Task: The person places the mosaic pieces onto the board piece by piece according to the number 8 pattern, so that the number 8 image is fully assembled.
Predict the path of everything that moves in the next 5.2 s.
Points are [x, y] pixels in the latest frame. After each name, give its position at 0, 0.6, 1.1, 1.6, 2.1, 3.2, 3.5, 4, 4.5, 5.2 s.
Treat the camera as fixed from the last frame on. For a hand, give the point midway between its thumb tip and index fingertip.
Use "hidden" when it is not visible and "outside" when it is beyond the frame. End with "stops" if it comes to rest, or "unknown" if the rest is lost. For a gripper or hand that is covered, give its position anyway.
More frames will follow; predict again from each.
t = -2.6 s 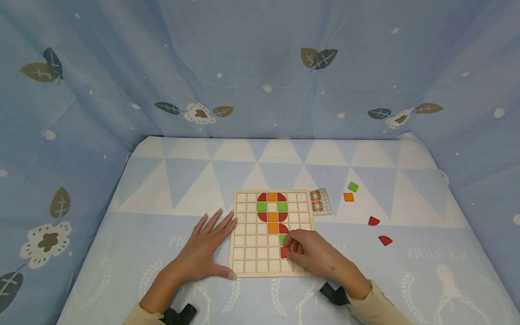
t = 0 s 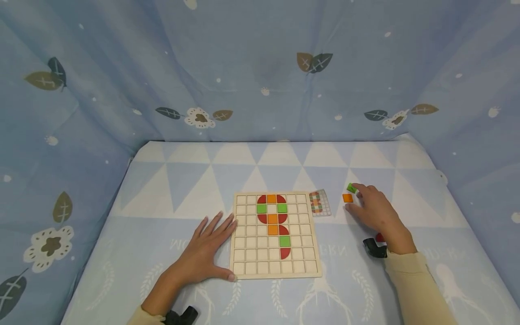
orange square mosaic piece: [348, 198] [346, 197] [346, 205] [326, 211] [281, 243] [273, 257] stops
right hand: [349, 196] [346, 200] [347, 210] [325, 215] [280, 245] [273, 260] [288, 248] [346, 226] [377, 235] [377, 241]

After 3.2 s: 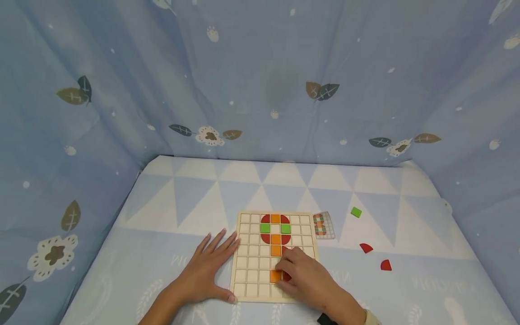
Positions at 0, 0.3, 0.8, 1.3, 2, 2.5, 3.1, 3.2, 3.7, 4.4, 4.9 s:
red quarter-circle mosaic piece: [386, 265] [386, 265] [386, 265] [386, 265] [384, 262] [379, 260] [325, 256] [308, 257] [267, 268] [262, 273] [263, 273]
right hand: [275, 279] [292, 267] [350, 248] [381, 259] [381, 264] [380, 265] [325, 256] [309, 257] [267, 267] [259, 275] [259, 276]

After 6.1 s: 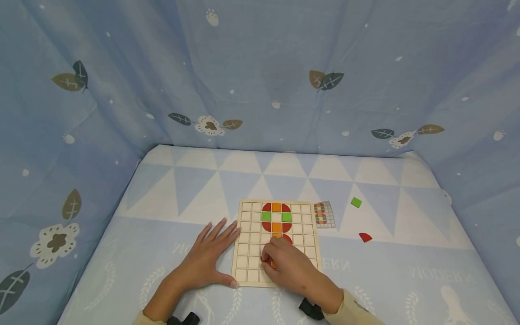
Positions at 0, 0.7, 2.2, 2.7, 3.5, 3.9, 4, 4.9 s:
red quarter-circle mosaic piece: [365, 237] hidden [345, 220] [273, 237] [267, 238] stops
right hand: [261, 264] [345, 224] [344, 221] [271, 233] [264, 234] [301, 209] [310, 204] [355, 203]

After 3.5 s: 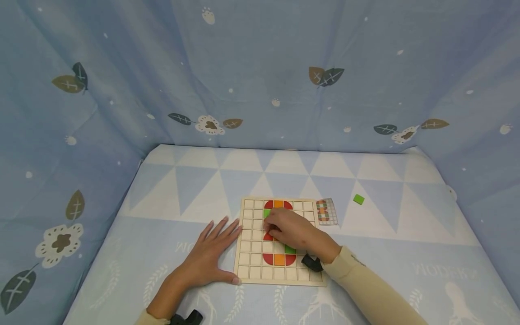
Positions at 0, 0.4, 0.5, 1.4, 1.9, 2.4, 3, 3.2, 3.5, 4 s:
green square mosaic piece: [359, 199] [359, 199] [359, 199] [357, 198] [358, 200] [337, 203] [275, 235] [267, 241] [266, 246] hidden
right hand: [266, 233] [303, 207] [311, 202] [357, 200] [358, 201] [338, 200] [273, 230] [265, 237] [263, 241] unknown

